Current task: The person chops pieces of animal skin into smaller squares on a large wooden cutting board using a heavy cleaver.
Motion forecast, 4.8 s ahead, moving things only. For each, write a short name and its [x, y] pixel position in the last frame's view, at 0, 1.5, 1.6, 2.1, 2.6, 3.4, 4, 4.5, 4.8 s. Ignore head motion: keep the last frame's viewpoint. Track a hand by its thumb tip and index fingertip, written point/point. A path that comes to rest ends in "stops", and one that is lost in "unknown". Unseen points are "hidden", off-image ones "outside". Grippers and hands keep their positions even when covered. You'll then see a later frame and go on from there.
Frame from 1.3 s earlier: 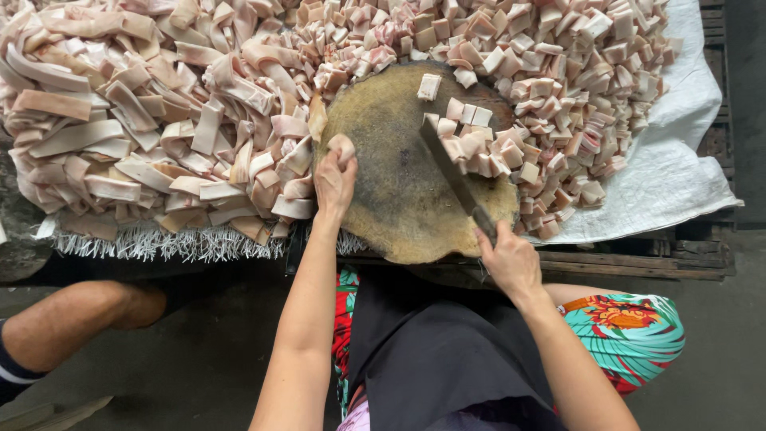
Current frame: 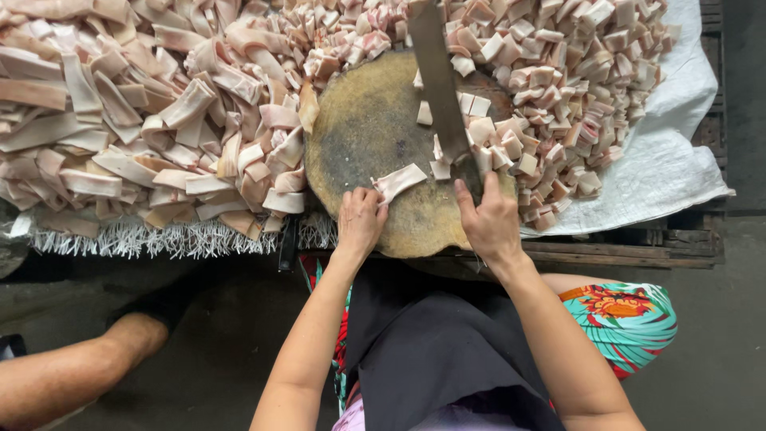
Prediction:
heavy metal cleaver: [443, 102] [391, 171] [396, 167] [457, 130] [412, 165] [426, 168] [447, 147] [414, 147] [425, 85]
twisted pale pink skin strip: [399, 182] [391, 181] [381, 184] [412, 161] [387, 173] hidden hidden hidden hidden
wide cream skin strip: [308, 108] [308, 108] [308, 108] [308, 108] [308, 108] [271, 92] [394, 168] [387, 174] [389, 174]
left hand: [384, 206]/[380, 197] [373, 207]/[369, 202] [364, 206]/[360, 201] [396, 169]/[393, 169] [381, 175]/[376, 174] [272, 89]/[274, 90] [369, 185]/[365, 177] [359, 197]/[352, 194] [367, 195]/[362, 193]
right hand: [458, 185]/[471, 185] [416, 225]/[436, 219] [424, 226]/[444, 220] [473, 200]/[486, 203] [439, 226]/[458, 221] [451, 223]/[467, 224] [466, 210]/[480, 215] [441, 200]/[458, 197] [444, 192]/[458, 189]

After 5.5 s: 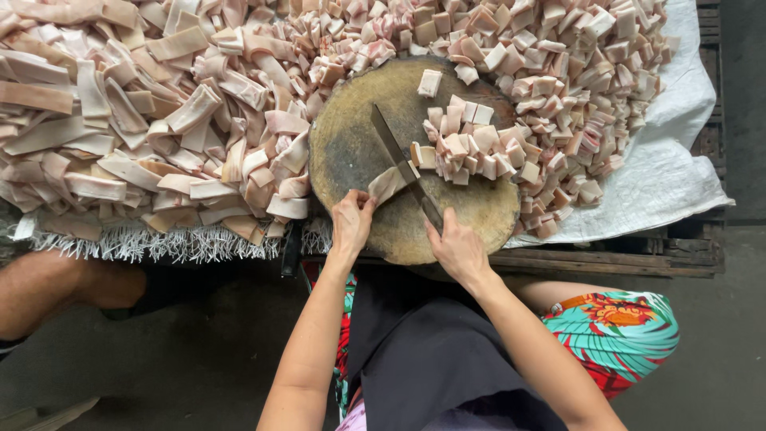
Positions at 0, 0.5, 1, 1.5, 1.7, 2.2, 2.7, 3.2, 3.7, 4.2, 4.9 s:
heavy metal cleaver: [403, 165] [396, 167] [385, 148] [417, 158] [388, 201] [445, 159] [448, 160] [438, 90] [438, 82] [431, 113] [451, 82]
wide cream skin strip: [388, 183] [387, 183] [391, 182] [382, 165] hidden hidden hidden hidden hidden hidden hidden
long cream skin strip: hidden hidden hidden hidden hidden [281, 132] [399, 157] [386, 178] [379, 177] [371, 183] [383, 182]
left hand: [373, 197]/[367, 196] [381, 193]/[373, 194] [378, 190]/[377, 191] [335, 163]/[335, 146] [299, 162]/[288, 140] [275, 133]/[272, 131] [350, 157]/[362, 153] [339, 193]/[339, 190] [338, 192]/[338, 188] [342, 191]/[342, 187] [360, 188]/[360, 185]
right hand: [427, 220]/[446, 217] [419, 222]/[437, 218] [414, 224]/[430, 213] [443, 238]/[457, 236] [425, 253]/[439, 246] [464, 221]/[479, 216] [463, 218]/[478, 217] [453, 189]/[467, 177] [456, 181]/[466, 173] [453, 188]/[468, 178] [456, 186]/[469, 182]

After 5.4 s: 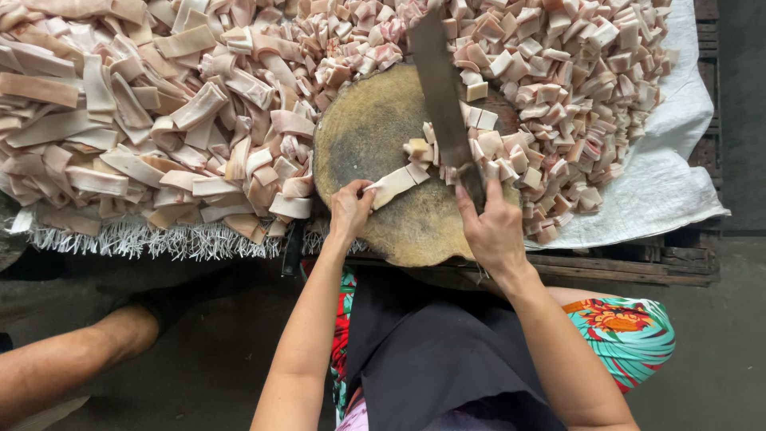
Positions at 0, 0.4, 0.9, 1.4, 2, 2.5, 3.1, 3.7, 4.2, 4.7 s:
heavy metal cleaver: [445, 105] [417, 168] [405, 178] [394, 173] [393, 169] [443, 173] [441, 168] [411, 160] [402, 166] [392, 174]
wide pink skin strip: [292, 123] [292, 123] [292, 123] [292, 123] [292, 123] [283, 119] [396, 177] [384, 185] stops
left hand: [372, 190]/[371, 184] [369, 189]/[369, 185] [379, 184]/[378, 179] [371, 183]/[368, 172] [314, 165]/[310, 155] [280, 121]/[279, 109] [382, 181]/[373, 179] [365, 187]/[360, 183] [370, 187]/[365, 184] [373, 183]/[369, 181]
right hand: [460, 192]/[474, 182] [441, 220]/[457, 221] [429, 230]/[446, 227] [419, 227]/[436, 222] [426, 238]/[438, 233] [466, 231]/[482, 232] [462, 223]/[476, 224] [437, 215]/[453, 212] [425, 218]/[443, 215] [415, 225]/[433, 221]

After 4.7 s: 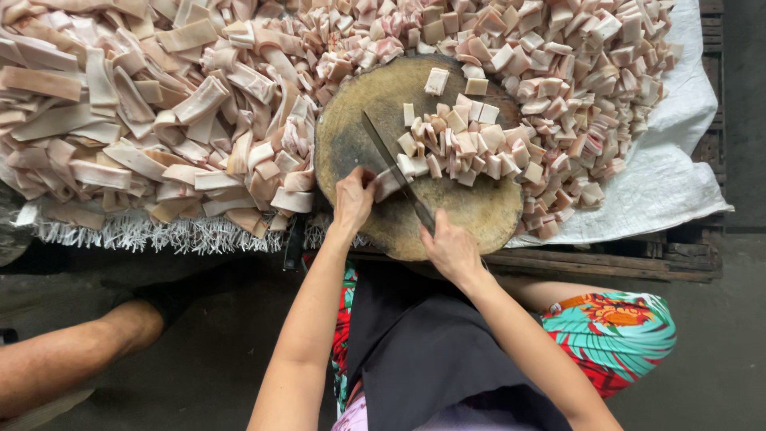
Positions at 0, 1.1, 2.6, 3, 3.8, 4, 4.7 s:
heavy metal cleaver: [395, 170] [386, 164] [447, 163] [444, 161] [453, 114] [408, 126] [395, 170]
narrow pale pink skin strip: hidden hidden [380, 166] [396, 175] [394, 181] [393, 182] [400, 181]
long peach skin strip: hidden hidden [353, 205] [349, 181] stops
left hand: [375, 180]/[372, 177] [304, 171]/[302, 163] [364, 158]/[359, 153] [377, 179]/[371, 175] [374, 185]/[369, 181] [377, 186]/[372, 184] [384, 187]/[381, 183]
right hand: [418, 222]/[436, 217] [424, 234]/[438, 231] [465, 221]/[482, 221] [464, 218]/[478, 220] [464, 202]/[477, 201] [430, 212]/[443, 204] [418, 224]/[438, 220]

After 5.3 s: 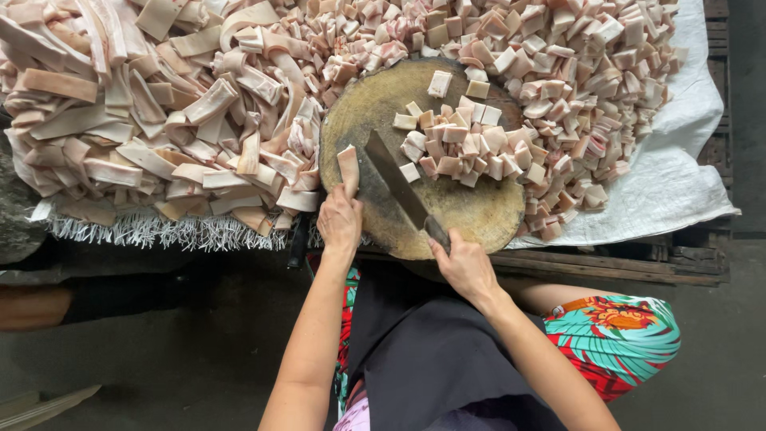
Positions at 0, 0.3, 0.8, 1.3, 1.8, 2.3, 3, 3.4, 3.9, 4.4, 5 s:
heavy metal cleaver: [402, 188] [457, 143] [446, 161] [396, 178] [455, 109] [430, 138] [409, 116] [399, 157] [401, 191] [439, 167] [396, 136]
long peach skin strip: [348, 176] [376, 146] [388, 192] [376, 198] [395, 185] [390, 184] [388, 183] [377, 186] hidden hidden hidden
tapered pale pink skin strip: hidden hidden hidden hidden hidden hidden hidden hidden [271, 164] [385, 182] [386, 183]
left hand: [356, 200]/[342, 187] [364, 159]/[366, 141] [363, 215]/[354, 203] [347, 210]/[343, 206] [372, 194]/[369, 189] [372, 189]/[370, 185] [372, 189]/[371, 183] [356, 184]/[358, 178] [279, 162]/[273, 160] [371, 210]/[377, 185] [370, 188]/[365, 184]
right hand: [432, 241]/[448, 237] [475, 204]/[489, 205] [459, 221]/[472, 224] [420, 230]/[437, 222] [468, 196]/[483, 193] [451, 206]/[464, 204] [431, 213]/[443, 210] [424, 220]/[439, 221] [432, 240]/[449, 238] [463, 224]/[479, 220] [426, 214]/[440, 210]

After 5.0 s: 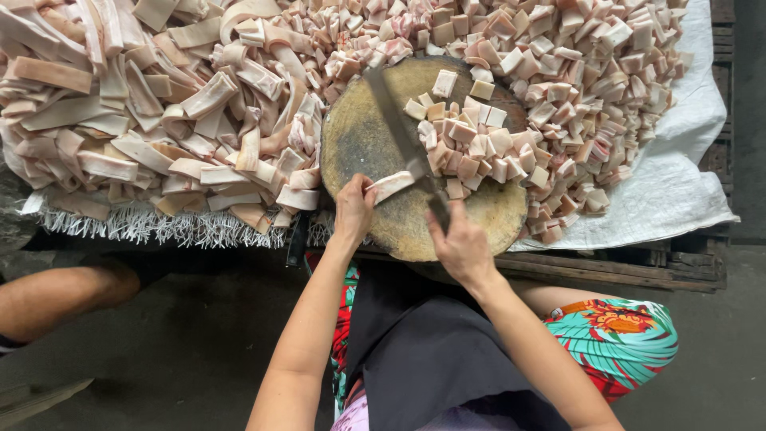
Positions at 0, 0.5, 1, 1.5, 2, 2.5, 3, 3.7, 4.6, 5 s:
heavy metal cleaver: [403, 138] [420, 116] [418, 139] [419, 179] [444, 167] [439, 123] [415, 147] [418, 149] [439, 167] [439, 167]
short whitish skin strip: hidden hidden hidden [289, 160] [315, 130] [393, 180] [390, 180] [386, 176] hidden hidden
left hand: [375, 188]/[369, 185] [378, 182]/[376, 180] [361, 180]/[360, 166] [294, 168]/[277, 151] [307, 127]/[306, 120] [374, 182]/[367, 177] [374, 184]/[372, 181] [341, 173]/[345, 160] [276, 145]/[278, 149] [314, 187]/[307, 168]
right hand: [432, 218]/[446, 214] [440, 216]/[452, 208] [440, 220]/[452, 216] [445, 232]/[460, 231] [466, 225]/[482, 229] [458, 212]/[470, 210] [439, 211]/[454, 208] [439, 223]/[452, 221] [461, 226]/[477, 227] [461, 226]/[477, 227]

